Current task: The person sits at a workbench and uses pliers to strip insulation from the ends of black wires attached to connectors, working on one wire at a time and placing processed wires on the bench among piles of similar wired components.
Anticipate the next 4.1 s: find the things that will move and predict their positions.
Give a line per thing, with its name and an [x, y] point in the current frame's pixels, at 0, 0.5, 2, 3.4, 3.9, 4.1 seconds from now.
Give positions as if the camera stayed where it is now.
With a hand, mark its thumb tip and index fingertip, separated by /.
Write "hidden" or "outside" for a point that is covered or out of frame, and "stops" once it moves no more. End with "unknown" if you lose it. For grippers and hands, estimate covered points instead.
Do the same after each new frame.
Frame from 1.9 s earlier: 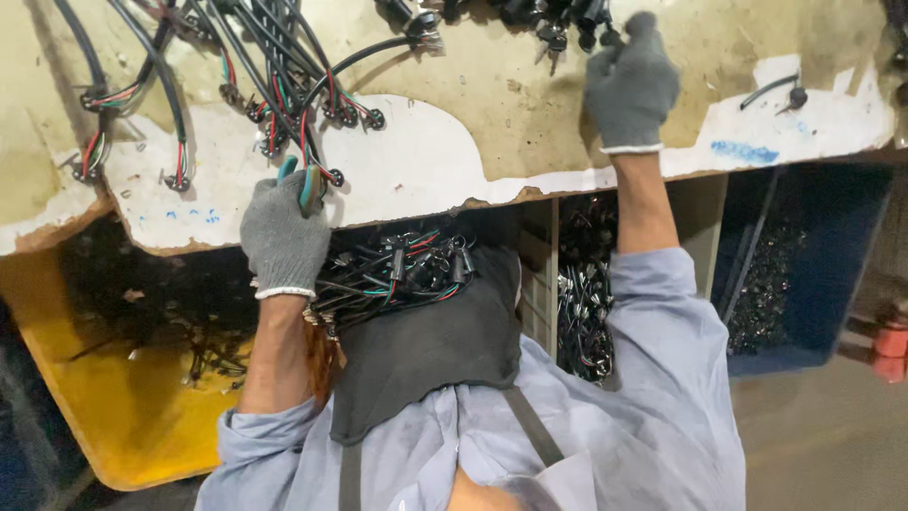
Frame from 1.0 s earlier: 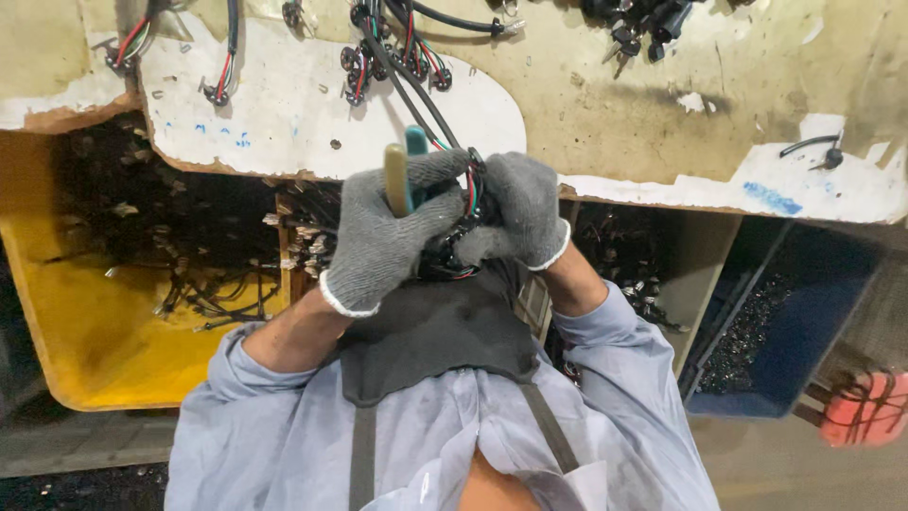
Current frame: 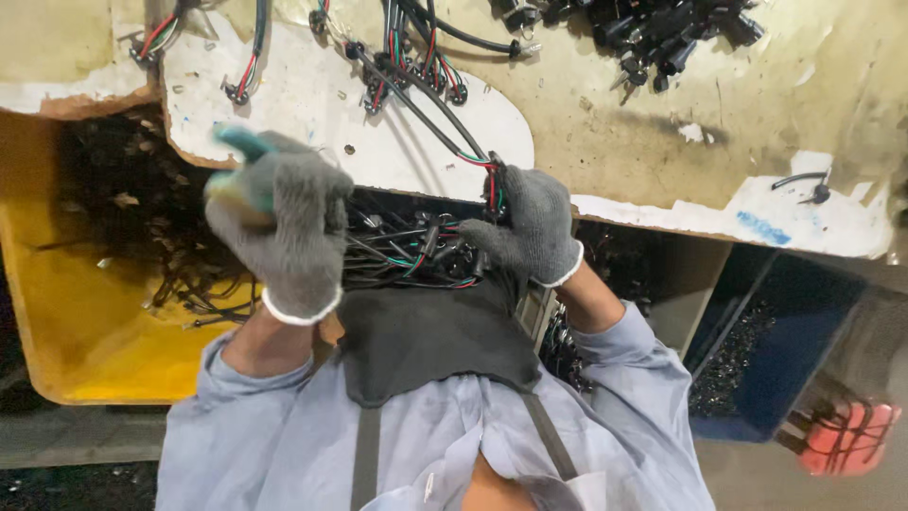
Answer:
teal-handled pliers: [241, 168] [414, 165] [407, 144] [378, 259] [362, 83] [364, 130]
black cable with colored leads: hidden hidden [449, 64] [466, 146] hidden hidden
black cable with colored leads: hidden hidden hidden hidden [384, 35] [394, 53]
black ignition switch housing: [497, 206] [460, 203] hidden hidden hidden hidden
left hand: [419, 180]/[422, 178] [445, 173]/[433, 202] [411, 159]/[404, 151] [426, 323]/[424, 311] [388, 98]/[372, 85] [394, 150]/[385, 138]
right hand: [448, 242]/[481, 192] [441, 262]/[473, 212] unknown

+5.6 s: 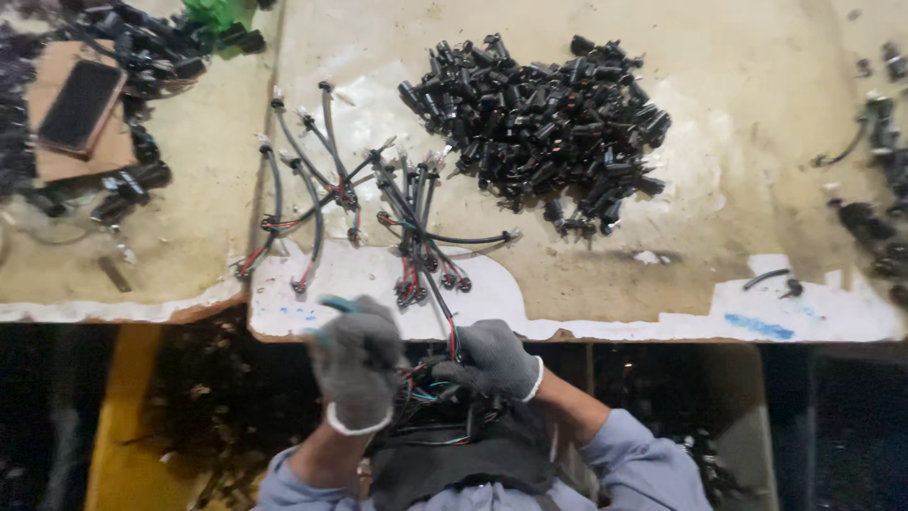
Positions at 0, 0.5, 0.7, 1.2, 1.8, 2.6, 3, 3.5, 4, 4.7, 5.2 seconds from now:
teal-handled pliers: [329, 321] [437, 302] [393, 255] [395, 246] [399, 225] [388, 290] [396, 316] [421, 294] [362, 272] [333, 333] [439, 295]
black cable with colored leads: [433, 288] [422, 267] [455, 267] [460, 262] [459, 250] [404, 460] [424, 440] [424, 440] [424, 440] hidden hidden
black cable with colored leads: hidden hidden hidden hidden hidden [415, 244] [426, 264] [430, 255] [422, 252] [441, 292] [419, 427]
black ignition switch housing: [460, 355] [492, 330] [509, 317] [508, 322] [504, 307] [488, 378] [478, 420] [478, 420] [478, 420] hidden hidden
black ignition switch housing: hidden hidden hidden hidden hidden hidden hidden hidden [513, 300] [452, 366] hidden
left hand: [336, 337]/[386, 350] [464, 305]/[460, 328] [418, 252]/[402, 274] [432, 250]/[412, 252] [421, 236]/[409, 238] [407, 294]/[401, 289] [411, 317]/[403, 313] [438, 314]/[421, 286] [400, 296]/[403, 272] [370, 332]/[393, 339] [475, 310]/[458, 302]
right hand: [439, 375]/[452, 349] [455, 352]/[459, 334] [500, 314]/[491, 306] [516, 298]/[499, 305] [509, 303]/[499, 294] [475, 464]/[455, 449] [493, 334]/[493, 314] [533, 166]/[563, 158] [482, 298]/[505, 287] [443, 384]/[447, 364] [468, 455]/[467, 428]

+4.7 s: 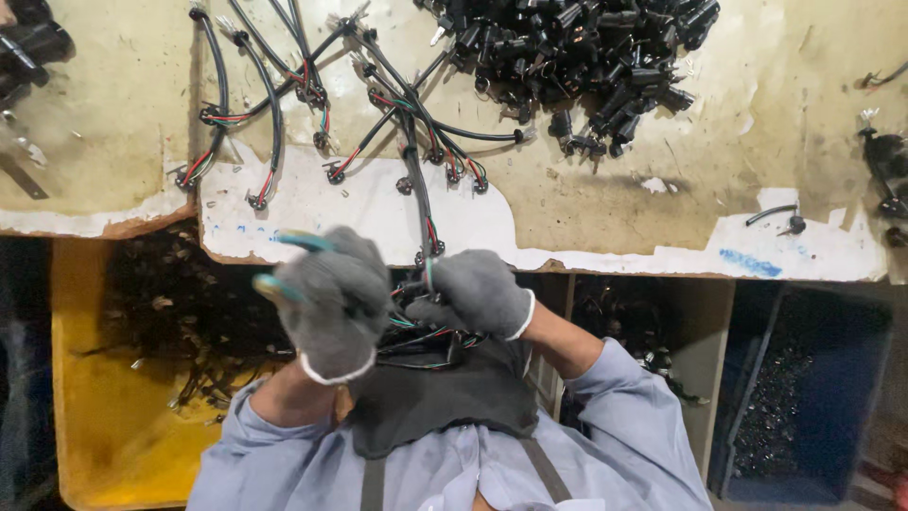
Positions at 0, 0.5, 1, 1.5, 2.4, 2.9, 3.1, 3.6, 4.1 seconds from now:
teal-handled pliers: [288, 265] [419, 216] [390, 228] [399, 221] [442, 219] [453, 216] [457, 212] [369, 219] [402, 260]
black cable with colored leads: [423, 210] [395, 351] hidden hidden hidden hidden hidden hidden hidden
black cable with colored leads: hidden [413, 147] [404, 153] [396, 147] [402, 155] [406, 155] [406, 150] [402, 181] [415, 198]
black ignition switch housing: hidden hidden hidden hidden hidden hidden [500, 44] [499, 253] [486, 284]
left hand: [335, 266]/[362, 273] [460, 236]/[441, 225] [406, 234]/[400, 220] [403, 237]/[402, 223] [423, 225]/[411, 219] [443, 221]/[433, 221] [441, 220]/[433, 216] [432, 250]/[438, 208] [455, 278]/[454, 239]
right hand: [422, 310]/[427, 288] [444, 378]/[444, 353] [521, 189]/[542, 159] [505, 152]/[505, 117] [524, 86]/[528, 24] [525, 70]/[517, 35] [501, 66]/[498, 43] [468, 250]/[490, 237] [451, 305]/[474, 261]

